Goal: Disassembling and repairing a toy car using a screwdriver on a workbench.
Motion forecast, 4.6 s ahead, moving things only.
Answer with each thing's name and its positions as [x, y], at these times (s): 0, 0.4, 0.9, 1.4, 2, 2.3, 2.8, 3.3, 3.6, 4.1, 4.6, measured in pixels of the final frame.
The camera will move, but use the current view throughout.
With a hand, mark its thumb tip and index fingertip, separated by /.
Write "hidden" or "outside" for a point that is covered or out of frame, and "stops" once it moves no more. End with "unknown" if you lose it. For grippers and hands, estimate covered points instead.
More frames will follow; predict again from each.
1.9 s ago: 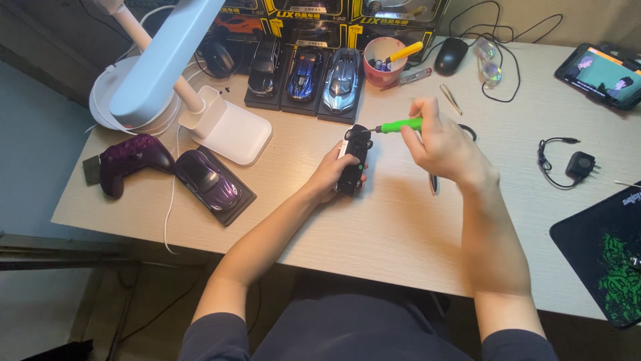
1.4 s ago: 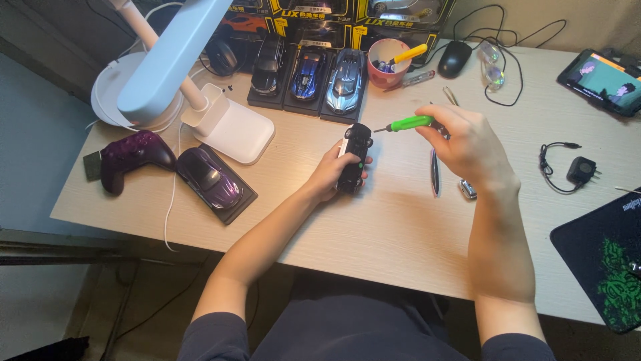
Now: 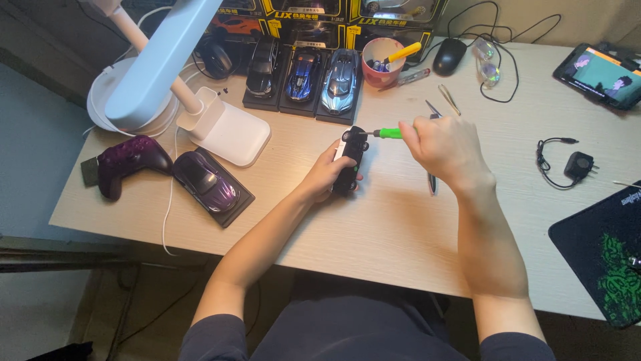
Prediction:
white toy car with black underside: [350, 160] [349, 159] [348, 160] [349, 162] [348, 160] [348, 161] [346, 159] [348, 161] [346, 160] [348, 161] [339, 151]
green-handled screwdriver: [393, 133] [392, 128] [392, 129] [393, 127] [391, 127] [390, 126] [389, 124] [392, 128] [388, 126] [392, 130] [402, 116]
left hand: [357, 162]/[359, 139] [356, 160]/[359, 139] [356, 160]/[359, 142] [357, 162]/[360, 144] [356, 161]/[359, 143] [356, 161]/[359, 144] [355, 160]/[358, 143] [356, 161]/[358, 145] [355, 161]/[358, 144] [356, 161]/[358, 143] [346, 147]/[346, 137]
right hand: [401, 125]/[425, 135] [393, 124]/[420, 125] [391, 120]/[416, 123] [393, 119]/[416, 116] [390, 118]/[418, 120] [395, 123]/[413, 117] [394, 121]/[417, 119] [394, 116]/[423, 125] [398, 120]/[418, 118] [397, 117]/[425, 127] [404, 119]/[415, 112]

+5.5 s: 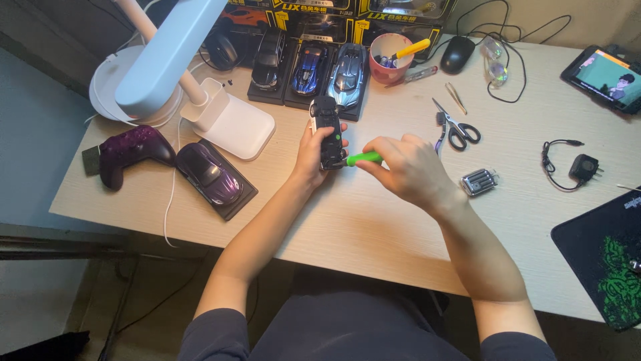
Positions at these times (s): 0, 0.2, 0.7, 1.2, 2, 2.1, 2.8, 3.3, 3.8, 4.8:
green-handled screwdriver: [365, 158] [366, 160] [362, 162] [361, 169] [361, 168] [360, 165] [355, 172] [356, 174] [349, 170] [357, 170]
left hand: [332, 127]/[328, 119] [335, 129]/[331, 121] [331, 124]/[336, 127] [337, 128]/[340, 133] [334, 121]/[334, 128] [332, 119]/[334, 128] [311, 109]/[339, 125] [303, 111]/[338, 126] [303, 106]/[333, 123] [300, 105]/[333, 120]
right hand: [360, 160]/[368, 152] [361, 156]/[384, 159] [369, 168]/[377, 162] [359, 171]/[380, 170] [363, 178]/[366, 158] [369, 176]/[368, 161] [363, 175]/[366, 172] [355, 178]/[365, 181] [353, 172]/[364, 175] [366, 180]/[367, 166]

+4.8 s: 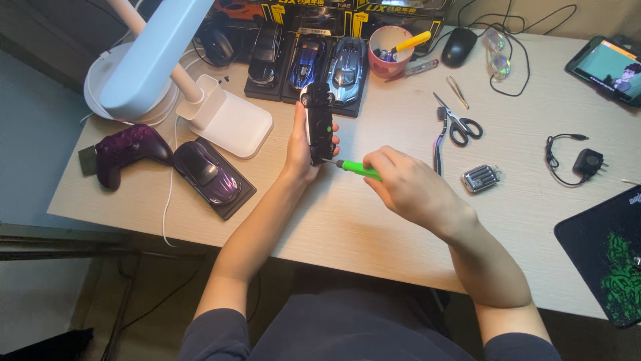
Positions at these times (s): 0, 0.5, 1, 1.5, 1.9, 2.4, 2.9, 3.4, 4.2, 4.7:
right hand: [367, 179]/[367, 164] [369, 172]/[371, 159] [371, 169]/[365, 150] [366, 168]/[372, 160] [368, 170]/[375, 164] [367, 169]/[382, 163] [370, 174]/[376, 162] [369, 176]/[380, 153] [377, 183]/[382, 165] [372, 176]/[388, 166]

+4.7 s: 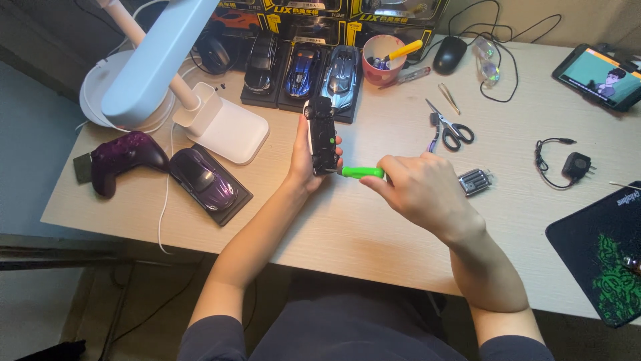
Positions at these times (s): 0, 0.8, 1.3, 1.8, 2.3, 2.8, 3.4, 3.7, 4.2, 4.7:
white toy car with black underside: [322, 135] [318, 132] [306, 129] [326, 121] [323, 119] [304, 123] [311, 127] [311, 128] [316, 130] [358, 163]
green-handled screwdriver: [361, 172] [357, 170] [383, 179] [391, 179] [413, 164] [475, 109] [435, 147] [434, 148] [428, 147] [403, 140]
left hand: [301, 115]/[335, 130] [297, 113]/[332, 127] [284, 113]/[326, 121] [334, 131]/[320, 117] [328, 128]/[313, 116] [284, 104]/[317, 116] [290, 109]/[326, 119] [290, 108]/[327, 119] [297, 110]/[333, 122] [349, 139]/[373, 160]
right hand: [367, 181]/[382, 171] [356, 186]/[362, 156] [391, 185]/[390, 177] [398, 186]/[397, 177] [419, 176]/[426, 158] [473, 113]/[470, 108] [418, 155]/[417, 150] [415, 156]/[415, 154] [410, 149]/[411, 148] [378, 132]/[378, 130]

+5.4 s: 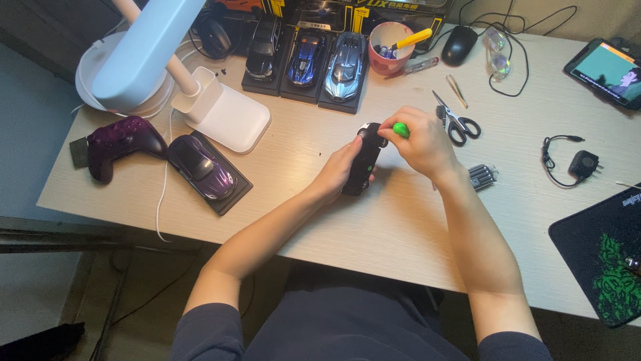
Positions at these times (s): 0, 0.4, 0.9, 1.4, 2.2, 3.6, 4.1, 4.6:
green-handled screwdriver: [405, 135] [410, 133] [439, 109] [439, 127] [418, 125] [406, 125] [409, 129] [411, 133]
left hand: [360, 137]/[374, 148] [361, 137]/[376, 148] [356, 133]/[381, 161] [350, 131]/[378, 155] [359, 134]/[382, 162] [377, 162]/[378, 159] stops
right hand: [381, 131]/[383, 129] [385, 130]/[385, 126] [418, 100]/[416, 108] [431, 130]/[446, 119] [411, 119]/[424, 117] [412, 117]/[431, 115] [413, 114]/[441, 130] [401, 120]/[435, 125]

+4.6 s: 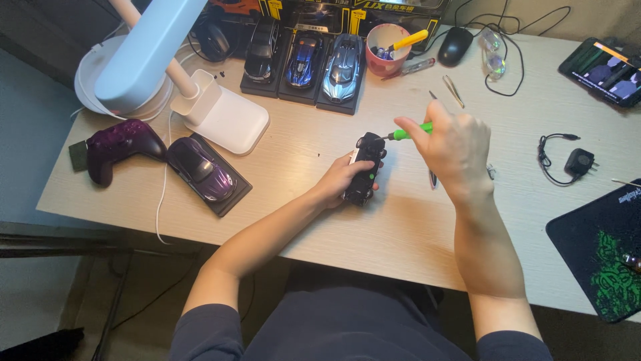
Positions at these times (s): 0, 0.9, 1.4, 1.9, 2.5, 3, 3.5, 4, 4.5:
right hand: [399, 120]/[433, 125] [396, 121]/[429, 119] [401, 120]/[430, 118] [406, 116]/[429, 121] [404, 114]/[429, 114] [401, 116]/[435, 126] [408, 122]/[427, 113] [407, 125]/[433, 121] [407, 116]/[435, 124]

